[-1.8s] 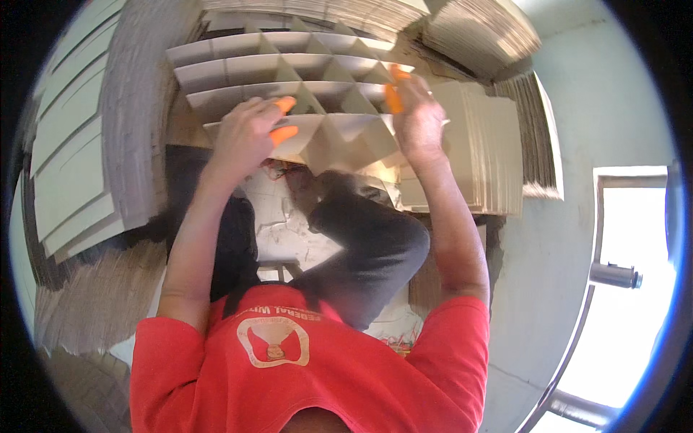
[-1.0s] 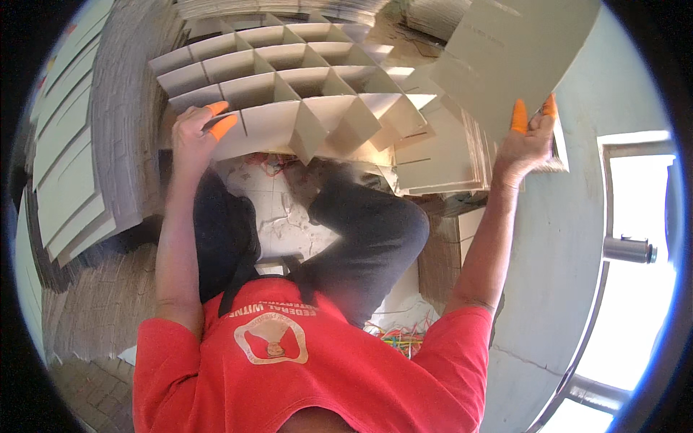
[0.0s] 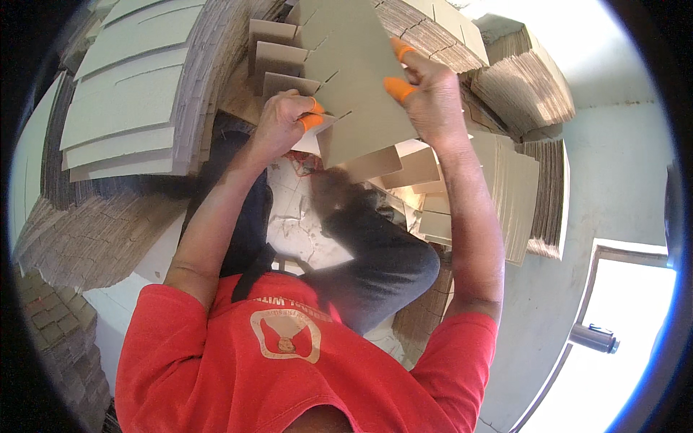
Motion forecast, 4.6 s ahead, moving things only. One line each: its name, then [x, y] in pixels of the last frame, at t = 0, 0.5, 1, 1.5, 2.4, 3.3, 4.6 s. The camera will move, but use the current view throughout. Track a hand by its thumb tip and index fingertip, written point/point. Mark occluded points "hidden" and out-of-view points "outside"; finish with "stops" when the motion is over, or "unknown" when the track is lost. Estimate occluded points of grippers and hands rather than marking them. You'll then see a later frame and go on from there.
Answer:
assembled cardboard divider grid: [303, 74] [305, 80] [362, 101] [376, 128] hidden hidden hidden
short slotted cardboard sheet: [355, 78] [334, 84] [323, 99] hidden hidden hidden hidden
short slotted cardboard sheet: [462, 192] [462, 192] [462, 192] [462, 192] [459, 183] [561, 164] [498, 118]
left hand: [321, 119]/[320, 112] [314, 115]/[322, 108] [320, 130]/[349, 95] [354, 110]/[392, 88] unknown
right hand: [390, 85]/[395, 49] [352, 97]/[358, 83] [423, 111]/[436, 108] [415, 173]/[425, 161] [479, 213]/[492, 209] [519, 199]/[521, 199] [486, 149]/[483, 150]

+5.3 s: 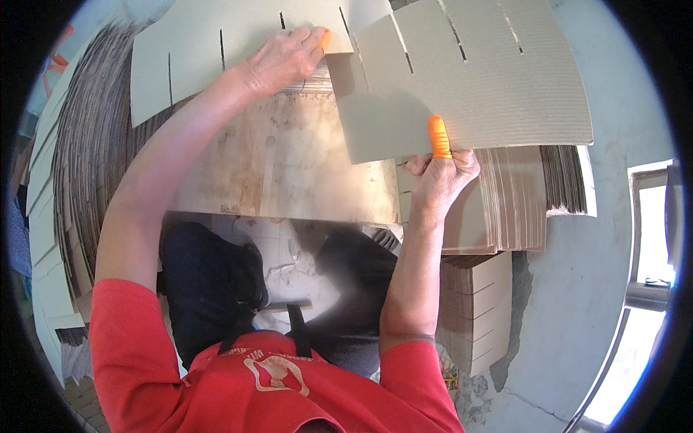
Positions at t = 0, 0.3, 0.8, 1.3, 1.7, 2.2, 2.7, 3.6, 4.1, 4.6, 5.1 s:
short slotted cardboard sheet: [460, 76] [467, 79] [445, 72] [434, 68] [436, 67] [439, 70] [423, 77] [404, 78] [412, 76] [408, 74] [410, 82]
long slotted cardboard strip: [247, 41] [258, 70] [270, 165] [282, 141] [279, 141] [281, 144] hidden hidden hidden [281, 164] [282, 175]
long slotted cardboard strip: hidden hidden [264, 12] [244, 18] [239, 39] [246, 54] [258, 134] [282, 144] [283, 142] [282, 143] [282, 156]
long slotted cardboard strip: hidden hidden hidden hidden hidden hidden [228, 15] [229, 18] [236, 22] [256, 57] [256, 84]
left hand: [298, 57]/[311, 45] [312, 111]/[325, 99] [329, 92]/[332, 45] [287, 19]/[295, 6] [301, 34]/[311, 17] [295, 63]/[315, 44] [331, 168]/[341, 141] [286, 3]/[282, 6] [310, 14]/[317, 4] [310, 79]/[327, 66] [313, 102]/[331, 84]
right hand: [436, 135]/[430, 136] [427, 142]/[424, 132] [405, 149]/[398, 138] [392, 148]/[387, 128] [393, 148]/[391, 136] [398, 138]/[387, 125] [403, 150]/[396, 131] [390, 149]/[385, 141] [402, 143]/[390, 133] [395, 142]/[384, 130] [420, 146]/[413, 133]

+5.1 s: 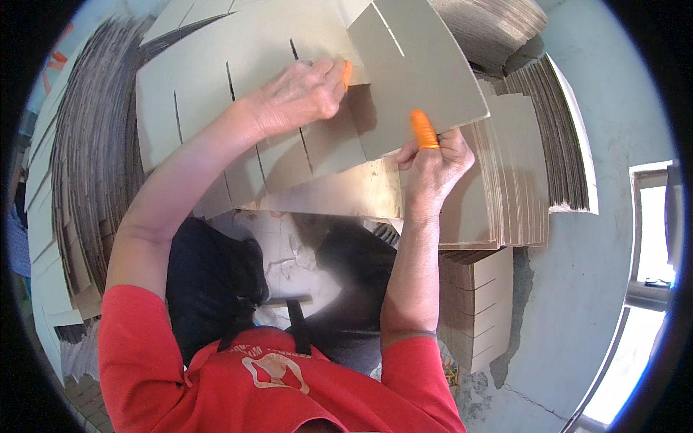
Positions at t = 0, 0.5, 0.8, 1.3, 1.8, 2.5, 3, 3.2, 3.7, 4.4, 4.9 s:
short slotted cardboard sheet: [412, 74] [396, 76] [407, 77] [406, 81] [412, 79] [407, 74] [384, 67] [385, 65] [400, 66] [410, 66] [361, 122]
long slotted cardboard strip: [281, 168] [253, 207] [286, 179] [290, 175] [293, 180] hidden hidden hidden hidden [290, 172] [278, 206]
long slotted cardboard strip: [281, 148] [288, 157] [293, 163] [294, 160] [294, 162] hidden hidden hidden hidden hidden [264, 186]
long slotted cardboard strip: [254, 76] [246, 96] [259, 86] [256, 80] [265, 78] [274, 122] [280, 139] [287, 137] [291, 131] [296, 151] [284, 136]
long slotted cardboard strip: hidden [210, 15] [210, 15] [210, 15] [210, 15] [210, 15] [210, 15] outside outside [249, 66] [233, 120]
left hand: [313, 94]/[331, 77] [307, 124]/[319, 109] [307, 111]/[321, 95] [310, 107]/[319, 96] [321, 111]/[333, 99] [343, 163]/[355, 149] [304, 3]/outside [299, 12]/[297, 7] outside [340, 80]/[362, 63] [253, 166]/[227, 99]
right hand: [422, 138]/[414, 125] [411, 134]/[401, 117] [425, 138]/[411, 115] [429, 139]/[409, 120] [415, 132]/[414, 120] [419, 137]/[413, 112] [392, 128]/[396, 122] [386, 125]/[392, 123] [412, 144]/[402, 128] [412, 134]/[410, 120] [365, 73]/[363, 67]

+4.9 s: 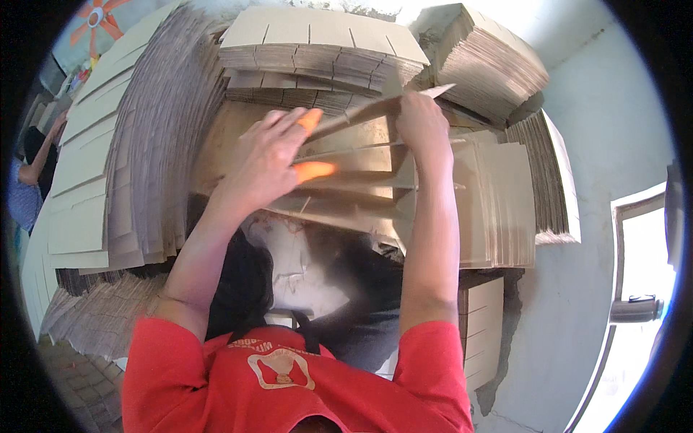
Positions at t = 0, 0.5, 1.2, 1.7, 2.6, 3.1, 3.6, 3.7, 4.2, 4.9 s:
short slotted cardboard sheet: [398, 152] [406, 175] [405, 180] [402, 177] [391, 185] [409, 234] stops
long slotted cardboard strip: [325, 206] [309, 186] [321, 197] [317, 199] [317, 199] [317, 199] [319, 205] [320, 204] [315, 205] [311, 205]
long slotted cardboard strip: [330, 182] [302, 156] [322, 167] [304, 163] stops
long slotted cardboard strip: [330, 154] [317, 131] [322, 137] [320, 139] [316, 137] [291, 126] stops
long slotted cardboard strip: [330, 124] [305, 116] [321, 118] [318, 114] [289, 94] stops
short slotted cardboard sheet: [466, 200] [466, 200] [466, 200] [454, 204] [467, 133] [420, 139] [407, 132] [408, 127] [399, 129] [395, 130]
left hand: [323, 165]/[318, 109] [276, 156]/[270, 122] [288, 109]/[284, 100] [288, 98]/[282, 98] [288, 122]/[284, 116] [310, 154]/[312, 135] [321, 189]/[320, 187] [323, 191]/[320, 185] [319, 186]/[319, 187] [322, 183]/[323, 185]
right hand: [406, 115]/[405, 110] [434, 170]/[445, 155] [429, 220]/[435, 194] [470, 222]/[493, 210] [519, 180]/[542, 146] [471, 165]/[478, 119] [454, 154]/[460, 110] [453, 152]/[461, 108] [448, 153]/[448, 108] [443, 147]/[447, 107]

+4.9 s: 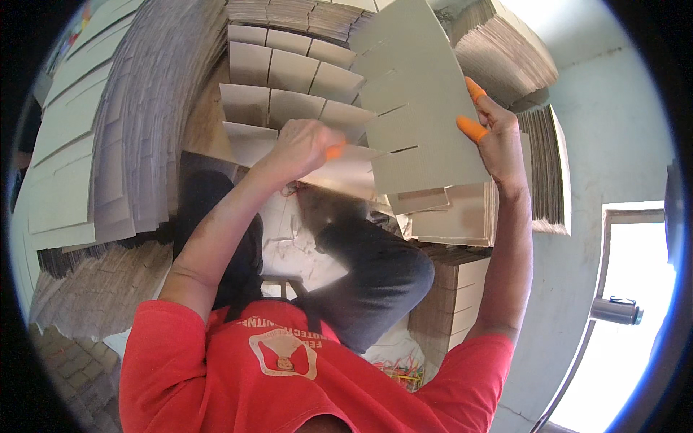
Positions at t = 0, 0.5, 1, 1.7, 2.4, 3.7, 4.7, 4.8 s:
long slotted cardboard strip: [310, 48] [305, 54] [307, 58] [300, 57] [300, 55] [304, 58] [304, 62] [302, 64]
short slotted cardboard sheet: [417, 100] [420, 105] [404, 112] [399, 110] [394, 116] [391, 119] [381, 117] [380, 116]
left hand: [331, 146]/[332, 147] [337, 60]/[336, 47] [310, 55]/[312, 53] [308, 48]/[312, 45] [317, 52]/[323, 35] [323, 151]/[332, 151] [316, 50]/[322, 39] [312, 55]/[317, 45]
right hand: [462, 124]/[469, 86] [465, 132]/[475, 90] [446, 139]/[452, 97] [440, 139]/[446, 98] [422, 116]/[418, 76] [419, 156]/[423, 103] [410, 182]/[423, 134] [409, 183]/[421, 135]

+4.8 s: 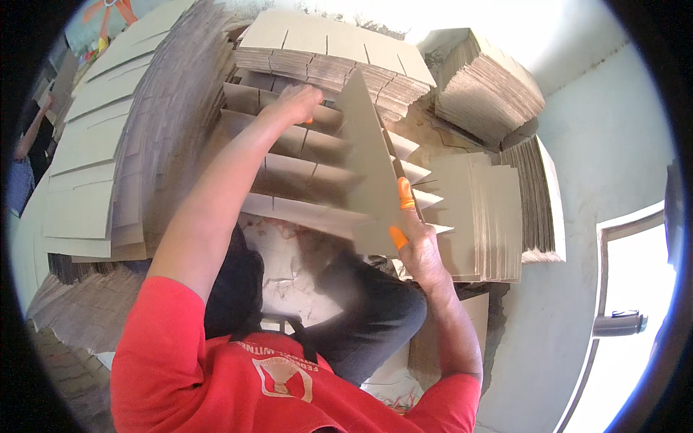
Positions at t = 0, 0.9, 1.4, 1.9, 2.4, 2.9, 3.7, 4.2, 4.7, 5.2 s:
short slotted cardboard sheet: [394, 162] [394, 162] [394, 162] [394, 162] [394, 162] [394, 162] [394, 162] [394, 162] [422, 203] [412, 193]
long slotted cardboard strip: [306, 143] [306, 143] [306, 143] [306, 143] [306, 143] [306, 143] [306, 143] [306, 143] [322, 149] [316, 146]
short slotted cardboard sheet: [370, 165] [368, 186] [368, 186] [368, 186] [368, 186] [368, 186] [368, 186] [368, 186] [377, 194] [374, 188]
short slotted cardboard sheet: [449, 214] [449, 214] [449, 214] [458, 230] [499, 221] [353, 165] [303, 168] [310, 181] [322, 183] [325, 185]
short slotted cardboard sheet: hidden hidden hidden hidden [440, 260] [440, 260] [440, 260] [440, 260] [457, 223] [531, 173]
left hand: [312, 105]/[317, 95] [322, 102]/[326, 105] [364, 120]/[365, 108] [396, 126]/[391, 98] [295, 199]/[295, 171] [292, 196]/[296, 194] [296, 189]/[301, 187] [300, 189]/[305, 184] [267, 190]/[267, 160] [265, 191]/[264, 166]
right hand: [398, 226]/[407, 180] [407, 213]/[416, 189] [463, 248]/[483, 235] [457, 246]/[482, 233] [508, 235]/[523, 230] [440, 185]/[459, 140] [358, 187]/[357, 141] [337, 213]/[338, 192] [470, 242]/[487, 234] [519, 226]/[536, 221]

